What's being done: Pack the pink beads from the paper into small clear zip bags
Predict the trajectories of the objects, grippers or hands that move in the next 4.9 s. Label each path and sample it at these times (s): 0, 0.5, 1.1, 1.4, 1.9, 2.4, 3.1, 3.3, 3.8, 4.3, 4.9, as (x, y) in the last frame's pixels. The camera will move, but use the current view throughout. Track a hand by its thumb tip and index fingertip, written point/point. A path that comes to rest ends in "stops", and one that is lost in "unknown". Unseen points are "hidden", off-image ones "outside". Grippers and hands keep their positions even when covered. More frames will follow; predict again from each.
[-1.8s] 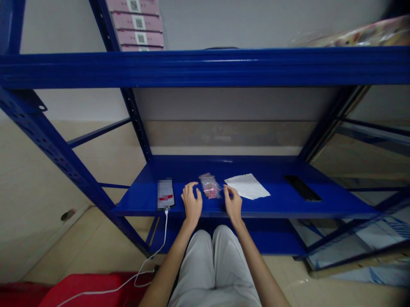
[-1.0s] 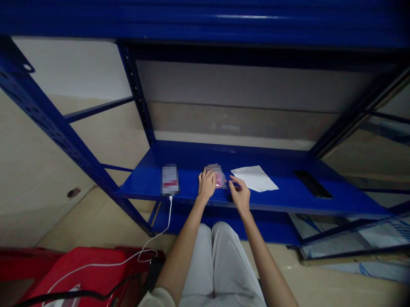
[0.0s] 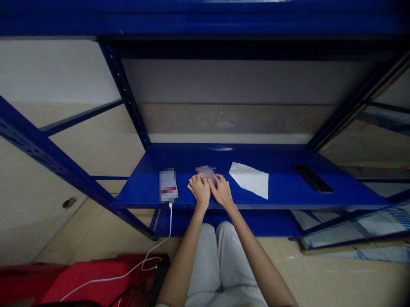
white paper sheet: (250, 180) (250, 176) (267, 182) (267, 182) (267, 182) (267, 182) (267, 182) (263, 178) (256, 179) (250, 180) (250, 180)
small clear zip bag: (208, 177) (210, 181) (211, 183) (223, 191) (230, 199) (227, 205) (211, 182) (214, 182) (211, 183) (226, 189) (237, 197)
left hand: (203, 178)/(204, 175) (202, 178)/(202, 172) (206, 177)/(206, 172) (224, 200)/(227, 192) (226, 198)/(225, 197) (223, 198)/(221, 199) (204, 173)/(199, 165) (210, 171)/(209, 165) (207, 172)/(208, 173) (223, 190)/(227, 191) (236, 202)/(239, 201)
right hand: (210, 181)/(210, 174) (253, 180)/(256, 174) (248, 183)/(245, 177) (232, 191)/(228, 182) (239, 191)/(233, 187) (235, 201)/(230, 205) (240, 181)/(239, 177) (244, 182)/(242, 178) (245, 185)/(241, 180) (245, 184)/(235, 184) (244, 196)/(238, 180)

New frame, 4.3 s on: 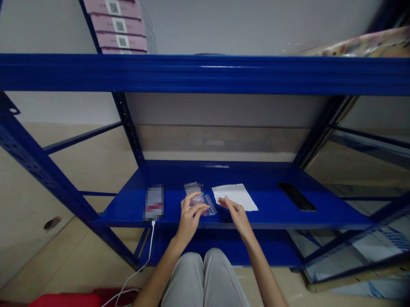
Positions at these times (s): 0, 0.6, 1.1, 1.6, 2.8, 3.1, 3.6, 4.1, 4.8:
small clear zip bag: (204, 205) (214, 213) (222, 225) (232, 249) (241, 267) (223, 255) (190, 271) (209, 306) (219, 249)
left hand: (202, 206)/(207, 207) (214, 218)/(217, 216) (221, 226)/(219, 234) (231, 238)/(229, 254) (244, 259)/(239, 281) (221, 253)/(221, 276) (191, 273)/(192, 293) (204, 301)/outside (208, 256)/(210, 268)
right hand: (224, 199)/(217, 200) (221, 211)/(219, 196) (226, 227)/(228, 200) (239, 248)/(234, 209) (250, 271)/(242, 219) (221, 268)/(225, 223) (191, 283)/(206, 232) outside/(232, 267) (227, 256)/(232, 240)

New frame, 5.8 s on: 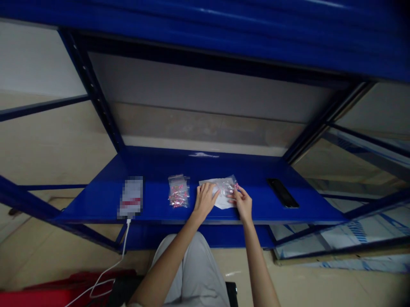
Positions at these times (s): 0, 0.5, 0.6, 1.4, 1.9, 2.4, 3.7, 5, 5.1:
left hand: (219, 192)/(217, 189) (218, 194)/(217, 193) (216, 192)/(216, 188) (200, 204)/(201, 200) (205, 201)/(206, 201) (216, 193)/(219, 191) (222, 194)/(221, 192) stops

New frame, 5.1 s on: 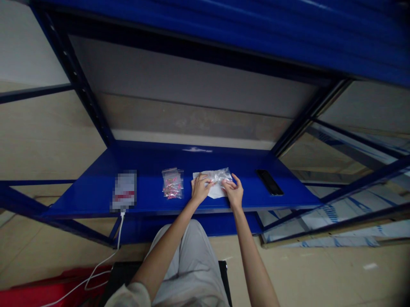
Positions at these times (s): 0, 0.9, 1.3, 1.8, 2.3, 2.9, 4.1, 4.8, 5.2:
left hand: (213, 184)/(213, 184) (211, 181)/(212, 177) (217, 188)/(218, 179) (212, 189)/(217, 175) (215, 188)/(215, 172) (215, 188)/(215, 173) (213, 182)/(211, 172) stops
right hand: (224, 181)/(232, 174) (233, 180)/(230, 177) (230, 180)/(231, 177) (232, 180)/(232, 178) (230, 174)/(233, 172) unknown

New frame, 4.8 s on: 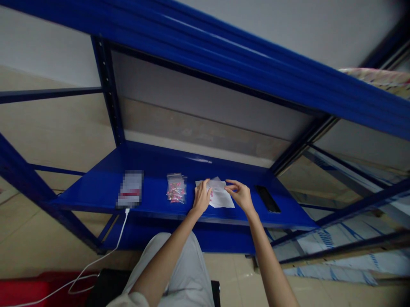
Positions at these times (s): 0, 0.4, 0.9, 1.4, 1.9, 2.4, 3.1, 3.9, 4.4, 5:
small clear zip bag: (218, 186) (222, 183) (224, 187) (223, 186) (221, 183) (220, 181) (218, 186) (218, 193) (222, 186) (231, 191)
left hand: (211, 188)/(211, 181) (212, 190)/(212, 180) (213, 194)/(217, 187) (215, 197)/(220, 192) (214, 196)/(218, 189) (215, 196)/(220, 187) (213, 189)/(214, 188) (213, 189)/(212, 188) (212, 188)/(212, 184) (212, 189)/(213, 178)
right hand: (225, 188)/(226, 182) (233, 185)/(237, 181) (233, 189)/(237, 184) (231, 187)/(236, 182) (228, 186)/(232, 177) (228, 184)/(231, 176) (223, 185)/(224, 177) (223, 186)/(222, 186) (228, 186)/(227, 185) (237, 190)/(238, 188)

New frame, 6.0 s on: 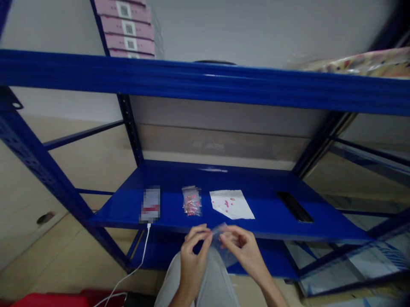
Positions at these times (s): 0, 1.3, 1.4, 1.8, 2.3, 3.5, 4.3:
small clear zip bag: (218, 236) (192, 297) (195, 294) (218, 249) (212, 249) (211, 210) (205, 213)
left hand: (209, 235)/(213, 239) (189, 293)/(192, 300) (193, 282)/(197, 289) (211, 243)/(215, 249) (204, 235)/(205, 237) (204, 201)/(207, 193) (203, 200)/(204, 199)
right hand: (222, 237)/(220, 231) (196, 297)/(196, 295) (202, 289)/(200, 289) (222, 242)/(220, 249) (214, 240)/(213, 236) (219, 200)/(218, 203) (212, 202)/(211, 206)

